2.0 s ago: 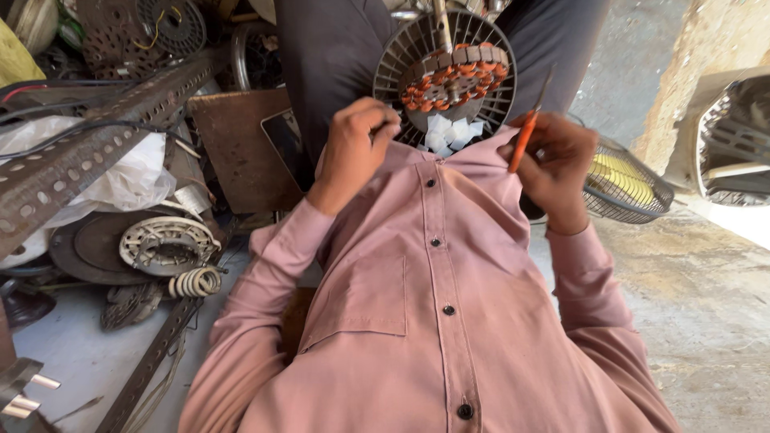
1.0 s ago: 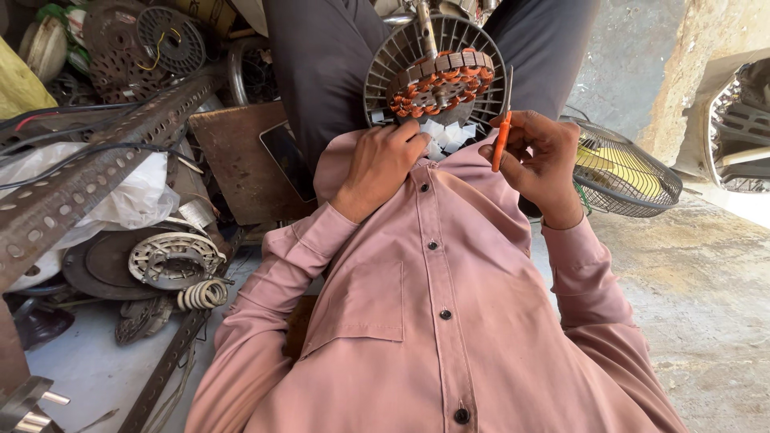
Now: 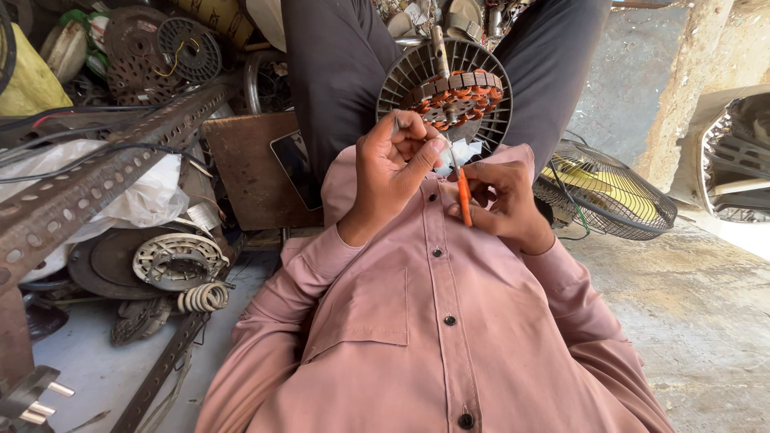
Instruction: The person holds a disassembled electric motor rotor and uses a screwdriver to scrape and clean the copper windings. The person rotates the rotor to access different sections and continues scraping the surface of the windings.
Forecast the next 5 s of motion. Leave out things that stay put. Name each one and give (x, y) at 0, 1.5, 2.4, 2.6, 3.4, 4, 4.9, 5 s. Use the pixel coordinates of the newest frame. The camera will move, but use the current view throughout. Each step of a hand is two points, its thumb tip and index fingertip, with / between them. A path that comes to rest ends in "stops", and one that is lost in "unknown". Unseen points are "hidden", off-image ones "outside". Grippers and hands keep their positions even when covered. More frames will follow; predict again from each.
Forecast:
orange-handled scissors: (461, 178) (470, 174) (459, 171) (495, 156) (502, 154) (500, 153) (492, 154) (490, 155)
small white insulation piece: (438, 137) (440, 128) (438, 130) (392, 129) hidden hidden hidden hidden
left hand: (440, 143)/(424, 138) (438, 133)/(436, 124) (436, 137)/(434, 136) (400, 129)/(397, 124) (438, 159)/(438, 141) (435, 156)/(439, 147) stops
right hand: (452, 211)/(452, 181) (460, 202)/(464, 183) (456, 190)/(462, 175) (474, 181)/(483, 162) (490, 173)/(497, 156) (485, 174)/(494, 154) (481, 179)/(489, 157) (482, 182)/(489, 160)

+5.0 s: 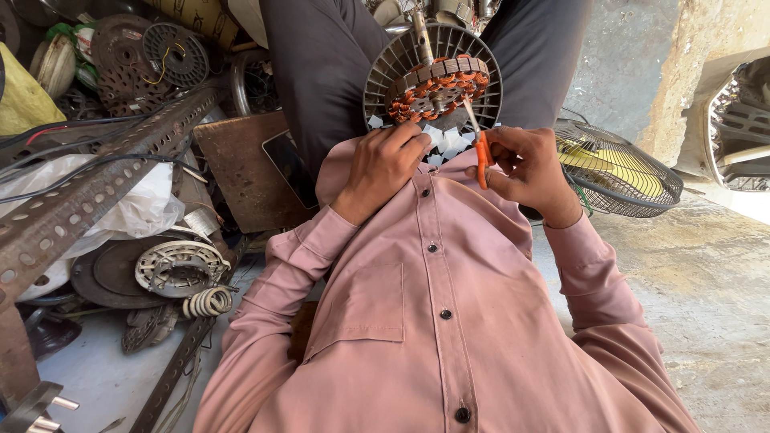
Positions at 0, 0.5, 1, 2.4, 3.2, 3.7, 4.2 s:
orange-handled scissors: (480, 142) (453, 165) (444, 163) (447, 163) (498, 137) stops
small white insulation piece: hidden (430, 128) (428, 125) (429, 122) (386, 125) hidden hidden
left hand: (427, 147)/(425, 139) (423, 135)/(423, 122) (422, 130)/(422, 122) (425, 132)/(422, 122) (386, 127)/(386, 118) (425, 137)/(420, 126) (422, 138)/(414, 133)
right hand: (473, 170)/(479, 147) (455, 191)/(452, 165) (433, 193)/(434, 164) (437, 190)/(443, 163) (478, 159)/(485, 142) stops

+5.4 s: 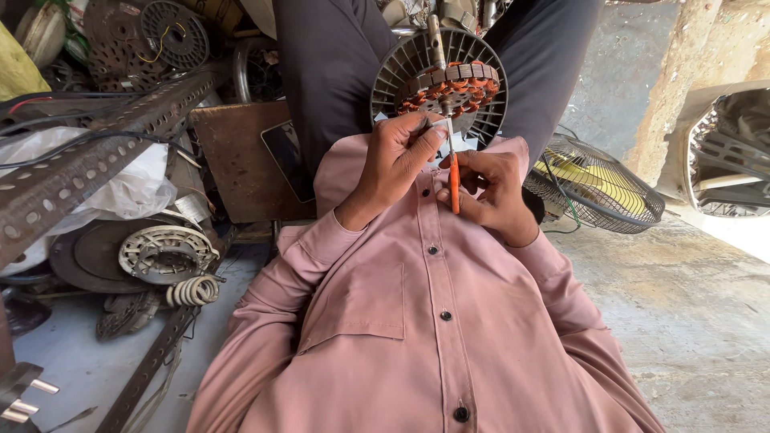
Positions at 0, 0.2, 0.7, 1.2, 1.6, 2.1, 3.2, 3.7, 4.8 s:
orange-handled scissors: (454, 165) (453, 165) (470, 172) (474, 178) (478, 177) (499, 157) (470, 167) (450, 168) (466, 174)
small white insulation piece: (443, 124) (442, 123) (445, 130) (448, 138) (446, 140) (394, 122) hidden hidden hidden
left hand: (442, 129)/(449, 130) (440, 128)/(449, 125) (445, 132)/(434, 132) (452, 150)/(437, 143) (449, 150)/(433, 147) (394, 115)/(382, 111) (434, 136)/(428, 136) (437, 129)/(430, 132) (443, 138)/(446, 130)
right hand: (441, 194)/(444, 168) (441, 193)/(446, 171) (459, 200)/(462, 177) (478, 205)/(467, 181) (488, 196)/(479, 179) (494, 184)/(498, 163) (461, 194)/(463, 173) (435, 194)/(441, 169) (460, 194)/(456, 172)

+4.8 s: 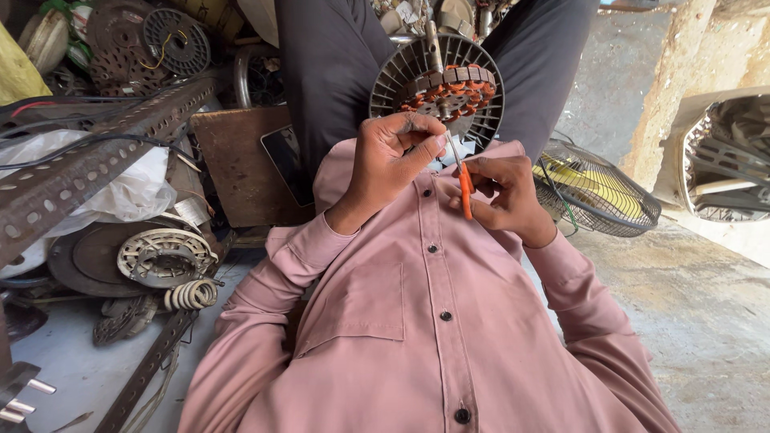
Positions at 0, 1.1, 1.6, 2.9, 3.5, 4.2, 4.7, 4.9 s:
orange-handled scissors: (463, 176) (500, 151) (503, 147) (453, 172) (454, 169) (467, 181) (491, 166) (497, 158)
small white insulation piece: (448, 135) (391, 122) hidden hidden hidden hidden hidden hidden
small white insulation piece: hidden hidden hidden (441, 133) (438, 129) (442, 143) (416, 140) (394, 120)
left hand: (439, 140)/(442, 133) (393, 131)/(389, 116) (442, 150)/(442, 137) (437, 137)/(444, 136) (433, 135)/(440, 138) (446, 154)/(431, 150) (419, 140)/(406, 140) (398, 125)/(376, 126)
right hand: (457, 195)/(453, 174) (485, 173)/(492, 157) (486, 169)/(494, 153) (443, 200)/(446, 173) (443, 195)/(446, 176) (476, 203)/(464, 186) (483, 190)/(485, 172) (489, 186)/(495, 166)

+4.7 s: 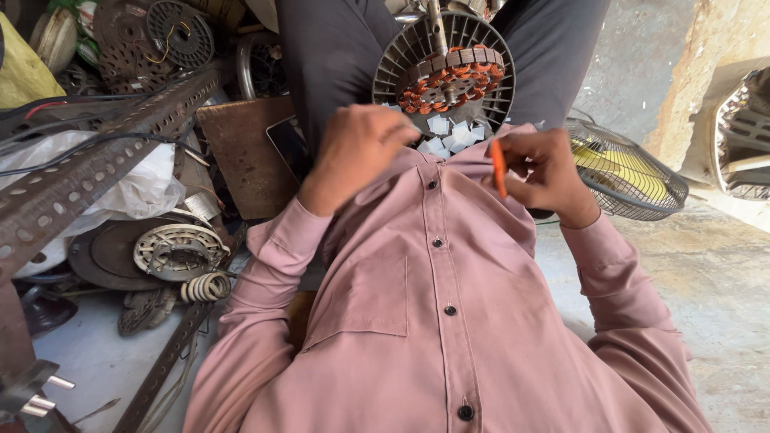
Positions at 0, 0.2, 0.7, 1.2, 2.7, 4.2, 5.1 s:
orange-handled scissors: (496, 154) (502, 146) (505, 142) (502, 143) (451, 151) (453, 154) (467, 165)
small white insulation piece: (415, 130) (393, 109) hidden hidden hidden hidden hidden
small white insulation piece: hidden hidden hidden hidden (442, 105) (443, 108) (453, 125)
left hand: (418, 131)/(405, 131) (398, 115)/(375, 117) (443, 132)/(446, 110) (445, 133)/(439, 126) (436, 108)/(440, 113) (435, 112)/(439, 115) (446, 124)/(448, 130)
right hand: (488, 180)/(490, 160) (494, 175)/(500, 154) (495, 170)/(501, 149) (495, 172)/(496, 148) (436, 178)/(440, 154) (438, 178)/(442, 158) (463, 186)/(456, 165)

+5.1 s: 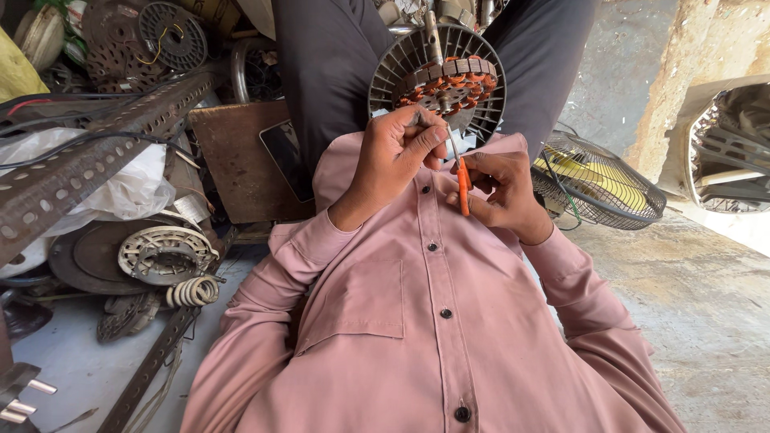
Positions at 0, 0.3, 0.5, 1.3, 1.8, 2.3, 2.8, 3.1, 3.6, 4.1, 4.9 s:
orange-handled scissors: (461, 170) (462, 171) (463, 172) (502, 148) (500, 146) (455, 161) (457, 163) (457, 161) (465, 169) (466, 171) (496, 148)
left hand: (442, 128)/(443, 135) (442, 129)/(443, 136) (442, 130)/(442, 136) (371, 105)/(369, 104) (431, 144)/(426, 133) (439, 121)/(444, 120) (443, 123)/(443, 127) (442, 123)/(442, 128) (441, 125)/(440, 122) (446, 131)/(442, 130) (410, 133)/(401, 115)
right hand: (456, 189)/(451, 169) (457, 194)/(456, 179) (462, 193)/(456, 180) (488, 175)/(496, 154) (487, 173)/(495, 149) (443, 190)/(447, 163) (443, 194)/(449, 171) (445, 188)/(448, 171) (459, 191)/(460, 172) (459, 194)/(456, 173) (487, 177)/(493, 155)

